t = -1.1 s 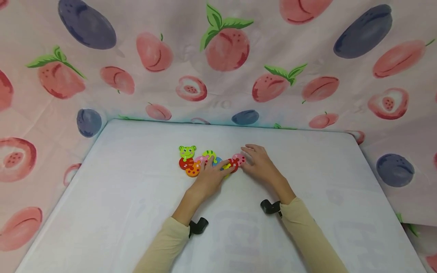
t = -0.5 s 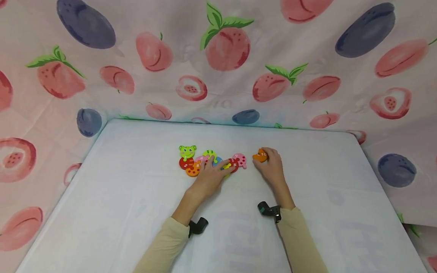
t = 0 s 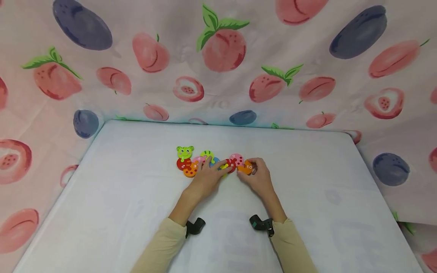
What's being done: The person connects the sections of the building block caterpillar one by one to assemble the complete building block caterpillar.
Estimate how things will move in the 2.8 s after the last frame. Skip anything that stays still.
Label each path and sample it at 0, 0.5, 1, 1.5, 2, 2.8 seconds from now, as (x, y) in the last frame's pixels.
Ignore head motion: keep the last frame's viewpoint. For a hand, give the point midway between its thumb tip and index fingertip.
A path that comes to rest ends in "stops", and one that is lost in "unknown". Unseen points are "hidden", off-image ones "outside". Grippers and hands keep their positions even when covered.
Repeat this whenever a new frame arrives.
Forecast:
left hand: (227, 174) (228, 173) (228, 173) (205, 163) (195, 166) unknown

